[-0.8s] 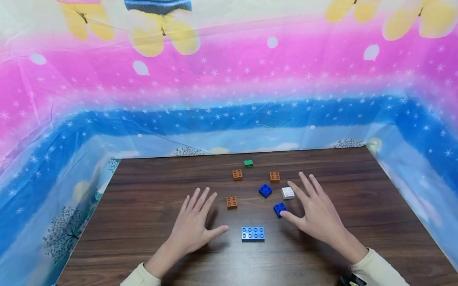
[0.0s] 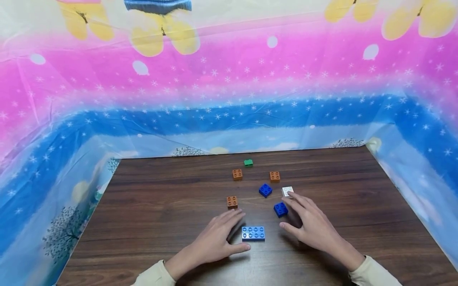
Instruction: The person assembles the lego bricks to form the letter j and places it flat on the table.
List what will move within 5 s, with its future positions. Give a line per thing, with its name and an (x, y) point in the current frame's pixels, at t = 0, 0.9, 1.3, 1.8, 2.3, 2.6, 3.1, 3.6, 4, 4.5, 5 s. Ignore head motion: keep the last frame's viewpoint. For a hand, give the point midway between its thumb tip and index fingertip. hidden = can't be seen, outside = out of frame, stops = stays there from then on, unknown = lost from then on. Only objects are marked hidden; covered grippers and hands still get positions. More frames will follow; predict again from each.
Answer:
long light blue brick: (253, 234) (253, 234) (253, 230) (254, 226) (255, 221) (255, 218) (255, 213) stops
dark blue square brick: (281, 210) (281, 210) (281, 211) (280, 211) (283, 210) (283, 209) (279, 207) (273, 208) (268, 209) stops
left hand: (243, 224) (249, 228) (249, 226) (249, 222) (250, 216) (249, 214) (249, 209) stops
right hand: (274, 207) (271, 207) (271, 207) (272, 207) (275, 205) (275, 204) (270, 203) (264, 204) (260, 205) stops

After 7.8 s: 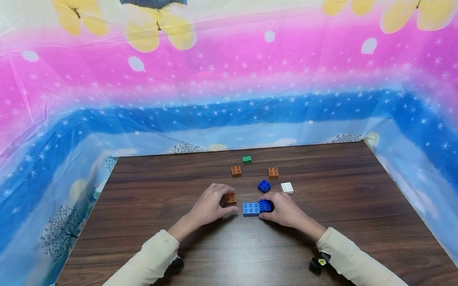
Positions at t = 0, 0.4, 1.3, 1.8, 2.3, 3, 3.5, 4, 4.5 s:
orange square brick: (230, 199) (230, 198) (231, 197) (236, 200) (240, 206) stops
left hand: (232, 197) (230, 195) (229, 194) (235, 196) (238, 203) (241, 205) stops

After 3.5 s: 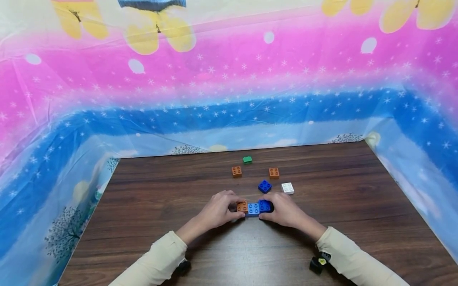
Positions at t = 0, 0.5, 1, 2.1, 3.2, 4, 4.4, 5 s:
white square brick: (288, 188) (288, 188) (288, 188) (288, 188) (288, 188) (284, 187) (279, 189) (270, 197)
left hand: (241, 204) (241, 205) (243, 205) (255, 205) stops
right hand: (253, 205) (253, 205) (253, 205) (282, 185) (279, 185) (276, 185) (271, 187) (263, 195)

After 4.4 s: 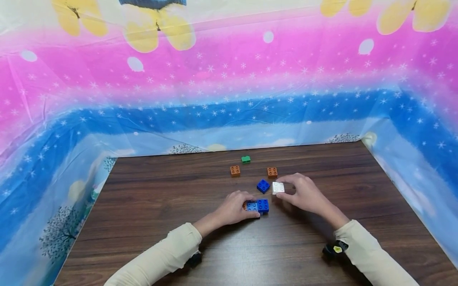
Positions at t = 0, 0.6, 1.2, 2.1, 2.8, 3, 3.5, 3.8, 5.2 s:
white square brick: (278, 188) (269, 196) (265, 200) stops
right hand: (270, 186) (261, 194) (258, 198) (256, 200) (255, 201) (256, 201) (256, 202) (255, 201) (257, 183)

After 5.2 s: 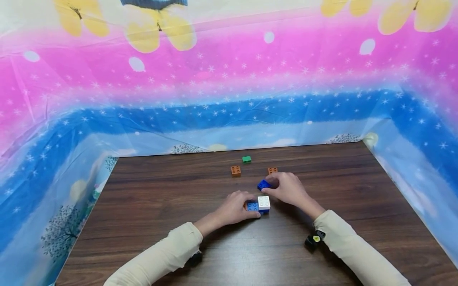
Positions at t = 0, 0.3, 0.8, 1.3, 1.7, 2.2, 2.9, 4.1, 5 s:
dark blue square brick: (264, 185) (264, 186) (264, 185) (265, 184) (268, 182) (267, 182) (266, 192) (264, 199) (264, 199)
right hand: (258, 183) (256, 184) (254, 185) (256, 182) (258, 179) (259, 181) (258, 190) (256, 197) (256, 198)

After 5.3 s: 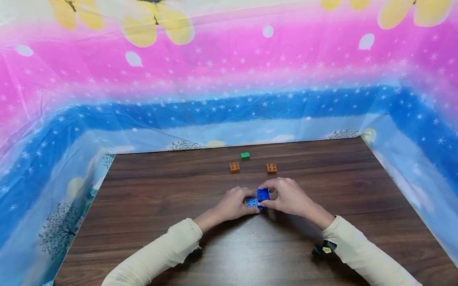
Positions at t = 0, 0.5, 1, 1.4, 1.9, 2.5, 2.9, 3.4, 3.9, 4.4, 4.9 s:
orange square brick: (271, 168) (271, 168) (271, 168) (271, 168) (271, 168) (271, 168) (272, 168) (271, 167) (270, 167) (268, 173) (266, 181)
right hand: (254, 195) (257, 182) (261, 172) (265, 168) (265, 166) (264, 166) (264, 166) (263, 166) (261, 167) (260, 172) (259, 179)

